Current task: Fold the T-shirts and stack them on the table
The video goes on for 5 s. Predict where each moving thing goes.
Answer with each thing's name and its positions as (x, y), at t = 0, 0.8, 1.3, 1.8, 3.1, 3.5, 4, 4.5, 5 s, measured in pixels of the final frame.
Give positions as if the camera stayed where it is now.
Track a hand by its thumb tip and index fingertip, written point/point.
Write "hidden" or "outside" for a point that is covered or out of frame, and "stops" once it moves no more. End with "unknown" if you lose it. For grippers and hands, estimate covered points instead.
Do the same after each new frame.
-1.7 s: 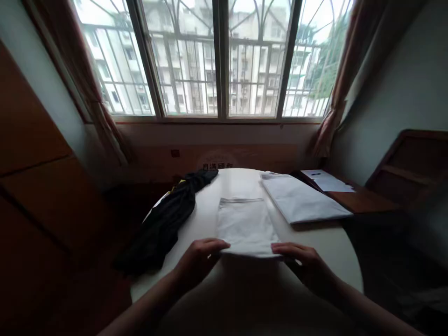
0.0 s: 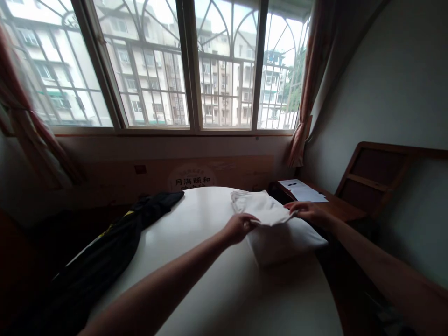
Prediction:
folded white T-shirt: (266, 211) (270, 224) (264, 229) (259, 227) (259, 228) (262, 226) (261, 219) (268, 222) (260, 227)
left hand: (256, 226)/(261, 224) (270, 267)/(276, 255) (280, 277)/(281, 255) (280, 279)/(280, 256) (280, 280)/(279, 252) (279, 278)/(280, 254) (274, 261)/(275, 254) (272, 260)/(269, 260) (237, 259)/(235, 265)
right hand: (293, 216)/(291, 216) (305, 235)/(295, 237) (244, 206)/(238, 205) (245, 201)/(235, 197) (239, 201)/(236, 193) (266, 205)/(265, 199) (270, 234)/(267, 221) (309, 228)/(308, 216) (269, 213)/(264, 202)

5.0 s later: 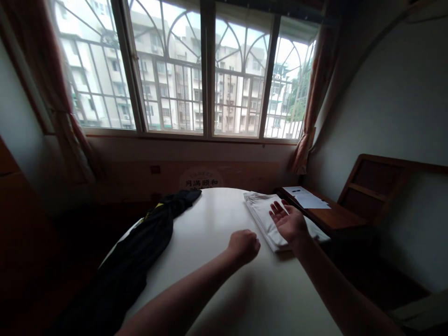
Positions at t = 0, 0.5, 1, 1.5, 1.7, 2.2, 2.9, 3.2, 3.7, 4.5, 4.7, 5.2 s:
left hand: (256, 242)/(253, 247) (217, 246)/(213, 257) (214, 241)/(207, 251) (212, 236)/(205, 248) (211, 237)/(204, 248) (216, 235)/(210, 248) (220, 238)/(215, 247) (219, 239)/(213, 248) (219, 238)/(213, 247) (210, 239)/(209, 240) (191, 241)/(189, 238) (186, 238)/(190, 235)
right hand: (282, 207)/(277, 198) (240, 233)/(239, 227) (232, 235)/(232, 233) (233, 236)/(232, 234) (234, 237)/(232, 235) (234, 244)/(227, 242) (227, 253)/(222, 253) (227, 258)/(221, 255) (227, 259)/(220, 254) (225, 256)/(220, 257) (228, 257)/(220, 257) (231, 248)/(223, 246)

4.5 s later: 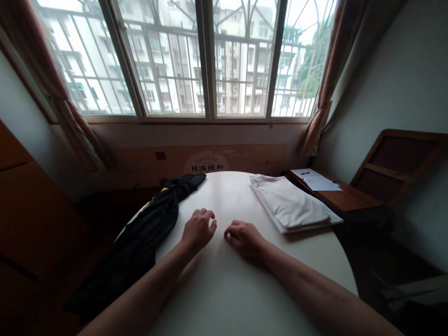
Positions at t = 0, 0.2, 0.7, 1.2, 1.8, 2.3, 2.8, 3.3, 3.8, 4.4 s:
black Nike T-shirt: (147, 229) (147, 229) (146, 234) (221, 243) (244, 257) (250, 257) (249, 257) (247, 255) stops
left hand: (213, 221)/(213, 221) (195, 223)/(193, 220) (190, 220)/(193, 217) (204, 238)/(204, 229) (209, 279)/(202, 283) (190, 224)/(183, 222) (183, 220)/(187, 216) (174, 217)/(181, 213) (187, 214)/(182, 209) (195, 210)/(191, 210)
right hand: (230, 237)/(225, 238) (233, 237)/(225, 238) (235, 229)/(227, 227) (232, 232)/(233, 213) (286, 194)/(284, 187) (296, 190)/(308, 180) (278, 198)/(277, 185) (269, 211)/(267, 199) (271, 209)/(273, 200) (261, 196)/(261, 192)

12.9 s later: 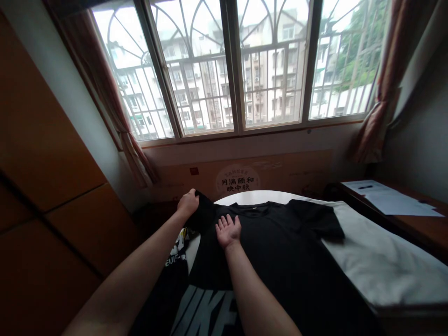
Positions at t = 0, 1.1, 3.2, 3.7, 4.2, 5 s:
black Nike T-shirt: (270, 280) (274, 287) (282, 313) (277, 284) (253, 268) (253, 269)
left hand: (197, 196)/(196, 195) (187, 223)/(187, 216) (214, 304)/(209, 272) (295, 215)/(293, 209) (294, 209)/(291, 202) (314, 214)/(303, 199)
right hand: (236, 216)/(227, 214) (234, 215)/(229, 215) (329, 202)/(330, 198) unknown

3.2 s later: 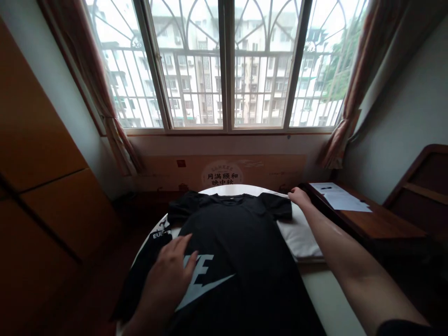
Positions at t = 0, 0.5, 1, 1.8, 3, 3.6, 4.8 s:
black Nike T-shirt: (237, 261) (240, 251) (225, 243) (225, 244) (234, 251) (229, 267) (229, 267)
left hand: (191, 256)/(189, 239) (262, 204)/(261, 200) (262, 200)/(261, 195) (275, 204)/(270, 193) (245, 227)/(240, 214) (221, 233)/(213, 223) (220, 235)/(214, 224)

